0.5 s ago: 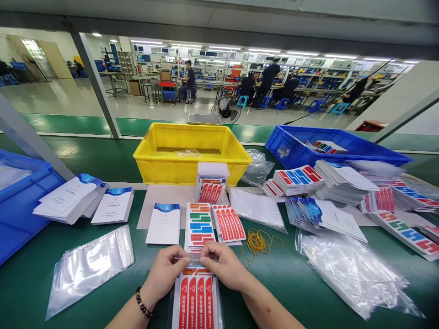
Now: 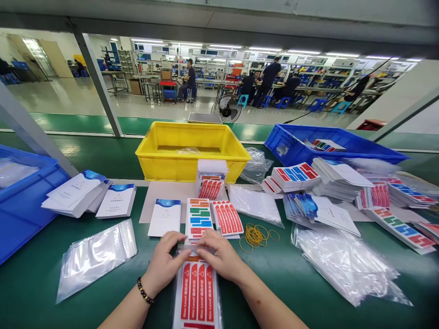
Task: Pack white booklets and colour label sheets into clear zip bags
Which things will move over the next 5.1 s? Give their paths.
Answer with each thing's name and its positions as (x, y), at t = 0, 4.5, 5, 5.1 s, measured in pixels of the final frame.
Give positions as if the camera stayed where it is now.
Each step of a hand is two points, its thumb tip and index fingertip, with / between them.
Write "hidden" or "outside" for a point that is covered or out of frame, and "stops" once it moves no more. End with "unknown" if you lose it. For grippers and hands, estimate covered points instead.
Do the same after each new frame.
clear zip bag: (97, 257) (98, 254) (111, 257) (150, 273)
left hand: (187, 249)/(187, 244) (108, 261)/(103, 269) (133, 261)/(130, 275) (160, 270)/(159, 283)
right hand: (200, 251)/(197, 249) (215, 309)/(213, 320) (187, 276)/(182, 279) (182, 275)/(177, 251)

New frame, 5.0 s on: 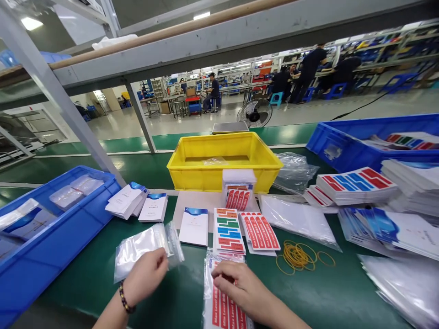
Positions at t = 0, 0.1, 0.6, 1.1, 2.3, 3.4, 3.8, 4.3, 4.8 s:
clear zip bag: (151, 251) (181, 270) (209, 263) (205, 259) (210, 278) (234, 268) stops
white booklet with blue top: (194, 226) (194, 226) (194, 226) (194, 226) (194, 226) (215, 257) (219, 263) (218, 265) (215, 272)
multicolour label sheet: (228, 230) (228, 230) (228, 230) (228, 230) (228, 230) (228, 230) (227, 225) (238, 207) (214, 259)
left hand: (167, 259)/(165, 270) (189, 271)/(189, 282) (226, 249)/(226, 266) (222, 252)/(217, 266) (207, 270)/(202, 280) (205, 249)/(213, 245) (210, 256)/(223, 254) (209, 249)/(219, 255) (211, 243)/(216, 249)
right hand: (214, 279)/(209, 282) (209, 279)/(204, 256) (231, 269)/(218, 245) (223, 257)/(224, 268) (231, 283)/(236, 299) (229, 215)/(226, 214) (235, 215)/(235, 215) (251, 194)/(248, 201) (252, 238)/(248, 232)

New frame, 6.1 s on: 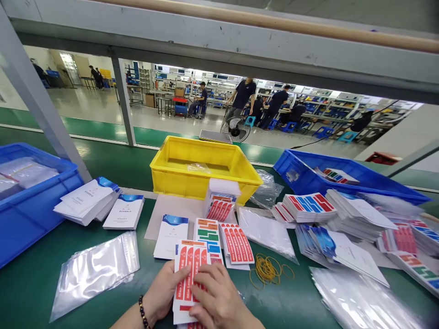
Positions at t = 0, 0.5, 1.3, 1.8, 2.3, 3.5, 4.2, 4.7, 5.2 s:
clear zip bag: (212, 304) (202, 305) (201, 315) (196, 312) (202, 311) (203, 314) (200, 316) stops
white booklet with blue top: (207, 270) (213, 258) (212, 267) hidden hidden hidden hidden hidden hidden
multicolour label sheet: (191, 281) (217, 251) (214, 257) (198, 308) (202, 312) (202, 314) hidden hidden hidden
red label sheet: (191, 273) (214, 252) (211, 259) (196, 313) (201, 323) (201, 324) (200, 318) stops
clear zip bag: (96, 272) (96, 272) (96, 272) (96, 272) (96, 272) (96, 272) (102, 268) (99, 270) (106, 279)
left hand: (193, 266)/(200, 265) (198, 279)/(199, 283) (200, 289)/(198, 299) (199, 278)/(197, 288) (200, 274)/(192, 281) (188, 274)/(192, 264) (105, 272)/(102, 285) (103, 270)/(103, 280) (129, 272)/(125, 290)
right hand: (194, 306)/(190, 290) (230, 249)/(227, 243) (226, 250)/(224, 240) (211, 270)/(209, 276) (211, 284)/(204, 267) (207, 278)/(203, 276) outside/(180, 296) unknown

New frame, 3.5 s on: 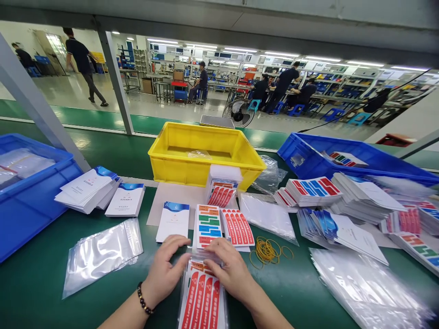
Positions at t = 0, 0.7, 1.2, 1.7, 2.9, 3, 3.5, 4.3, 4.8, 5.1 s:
clear zip bag: (103, 254) (106, 252) (103, 254) (108, 262) (191, 270) (195, 275) (197, 279) (199, 287) (225, 284) (225, 284)
white booklet with blue top: (174, 221) (174, 221) (174, 221) (174, 221) (174, 221) (174, 221) (174, 221) (173, 223) (193, 253) (194, 263)
left hand: (189, 256)/(193, 247) (110, 256)/(107, 267) (108, 254)/(108, 263) (131, 255)/(128, 271) (201, 259)/(191, 271) (200, 262)/(190, 272) (194, 249)/(196, 255) (201, 298)/(191, 298) (186, 251)/(195, 245) (191, 262)/(201, 253)
right hand: (208, 259)/(204, 258) (187, 310)/(182, 276) unknown

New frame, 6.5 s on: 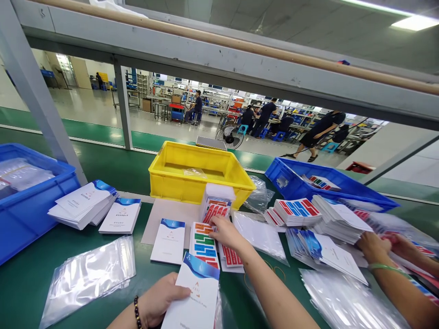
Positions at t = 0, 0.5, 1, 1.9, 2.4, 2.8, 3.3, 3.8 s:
multicolour label sheet: (204, 242) (203, 241) (208, 265) (197, 288) (196, 289) (191, 298) (188, 284) (195, 293)
red label sheet: (231, 256) (231, 256) (231, 256) (234, 244) (234, 244) (201, 268) (188, 275) (194, 290)
left hand: (196, 294)/(205, 289) (196, 296)/(205, 291) (188, 260)/(203, 275) (196, 274)/(196, 283) (194, 268)/(196, 276) (188, 261)/(192, 271) (178, 255)/(188, 267) (197, 279)/(199, 277)
right hand: (212, 233)/(211, 228) (211, 234)/(210, 229) (219, 234)/(218, 242) (235, 262)/(229, 256) (243, 261)/(231, 254) (212, 290)/(203, 281) (189, 303)/(186, 305) (208, 267)/(202, 262)

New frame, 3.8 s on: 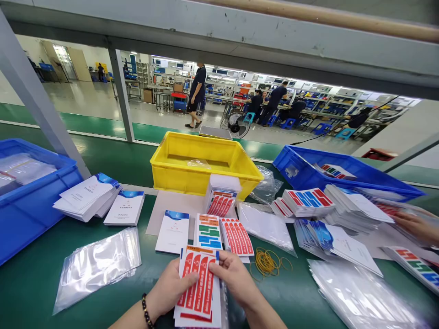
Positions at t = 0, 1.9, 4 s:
clear zip bag: (224, 306) (206, 303) outside
multicolour label sheet: (199, 285) (206, 276) outside
red label sheet: (198, 283) (203, 278) outside
left hand: (200, 271)/(203, 268) (200, 271)/(196, 281) (137, 308)/(143, 288)
right hand: (212, 259)/(206, 253) (213, 259)/(208, 251) (253, 269)/(249, 255)

